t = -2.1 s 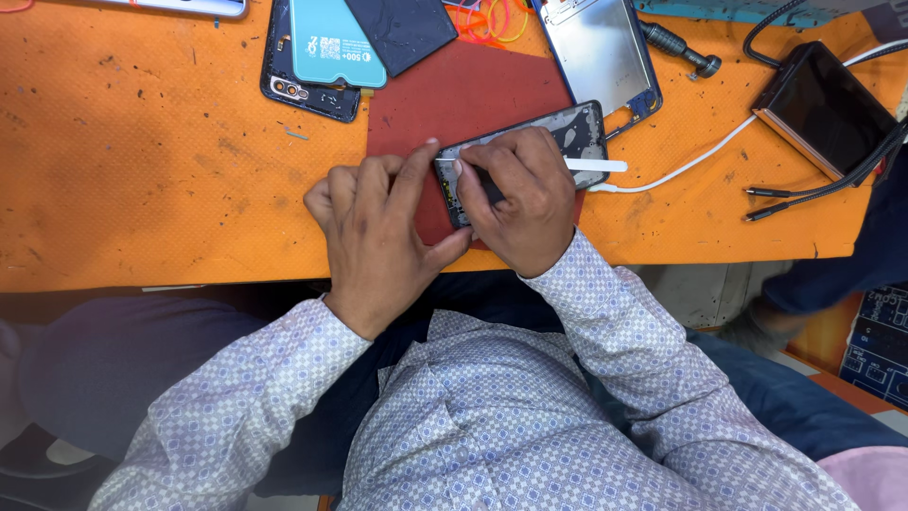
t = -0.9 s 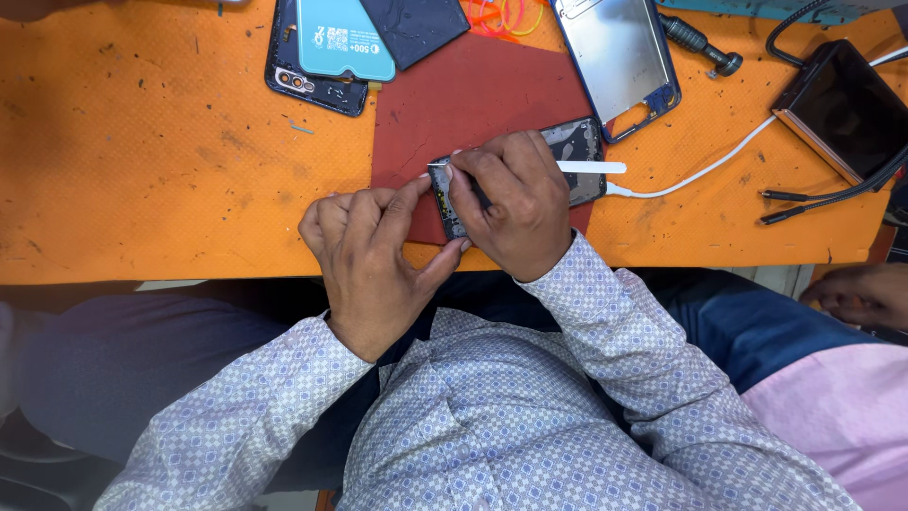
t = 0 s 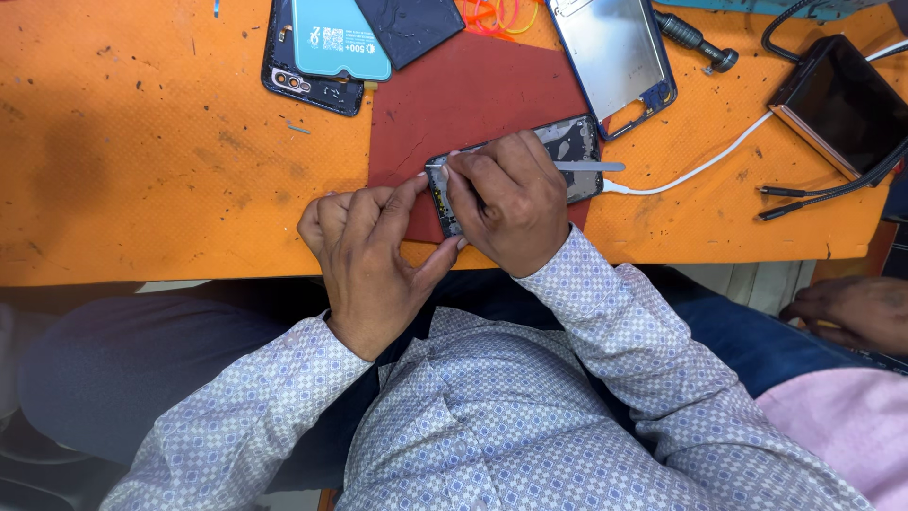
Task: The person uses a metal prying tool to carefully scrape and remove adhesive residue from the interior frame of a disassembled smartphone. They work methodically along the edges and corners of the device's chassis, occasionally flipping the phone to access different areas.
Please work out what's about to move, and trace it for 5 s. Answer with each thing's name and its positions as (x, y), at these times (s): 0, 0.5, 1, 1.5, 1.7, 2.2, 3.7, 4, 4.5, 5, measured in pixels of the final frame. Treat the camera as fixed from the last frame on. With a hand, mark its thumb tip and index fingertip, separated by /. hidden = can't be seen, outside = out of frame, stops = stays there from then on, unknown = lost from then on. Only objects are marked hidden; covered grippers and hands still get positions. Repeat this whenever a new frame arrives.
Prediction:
right hand: (454, 171)/(460, 162) (455, 170)/(460, 160) (449, 180)/(456, 179) (451, 176)/(459, 169) (449, 183)/(457, 180) (455, 190)/(462, 184) (449, 171)/(455, 161) (449, 166)/(456, 160) (449, 158)/(456, 155) (444, 167)/(451, 165)

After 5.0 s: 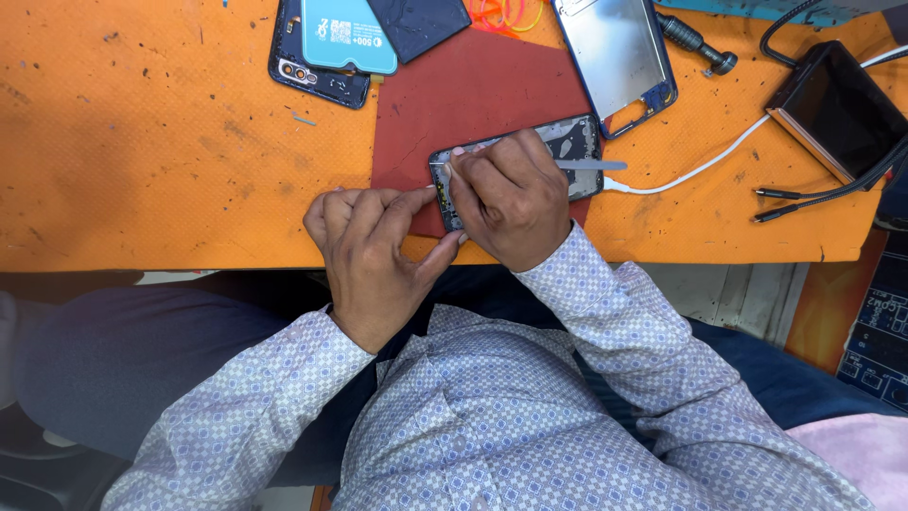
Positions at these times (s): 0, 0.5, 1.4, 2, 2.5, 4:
grey smartphone chassis: (516, 173) (517, 174) (494, 164) (496, 160) stops
metal prying tool: (563, 165) (566, 159) (628, 203) (545, 314) (634, 272) (526, 235)
left hand: (455, 240)/(430, 195) (457, 239)/(430, 195) (478, 253)/(419, 174) (494, 306)/(488, 319) (463, 260)/(440, 235) (436, 228)/(413, 205)
right hand: (452, 165)/(460, 163) (458, 178)/(465, 176) (617, 199)/(615, 187) (547, 342)/(532, 300) (560, 269)/(545, 252) (449, 238)/(447, 200)

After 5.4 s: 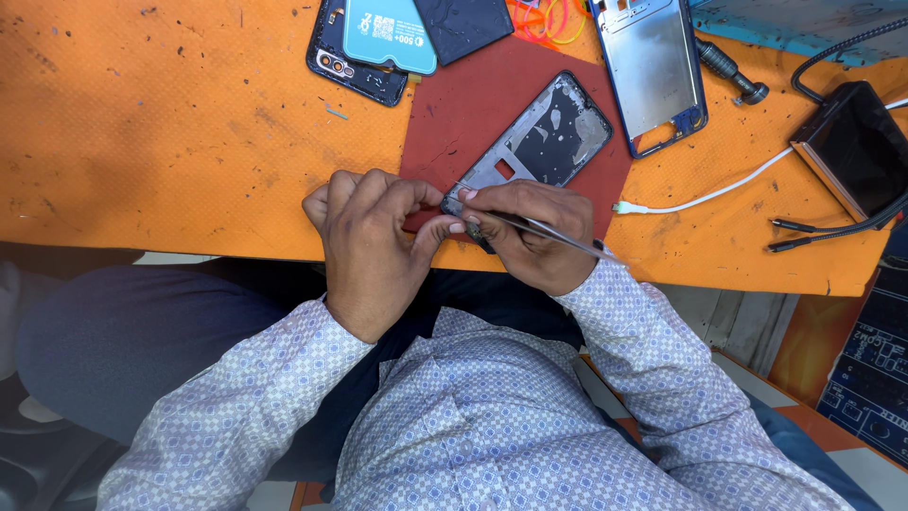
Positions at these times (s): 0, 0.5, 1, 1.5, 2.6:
metal prying tool: (546, 234) (507, 204) (531, 212) (547, 235) (570, 217)
right hand: (467, 218)/(471, 199) (446, 213)/(451, 184) (468, 205)/(475, 180) (462, 222)/(468, 202) (489, 186)/(498, 169)

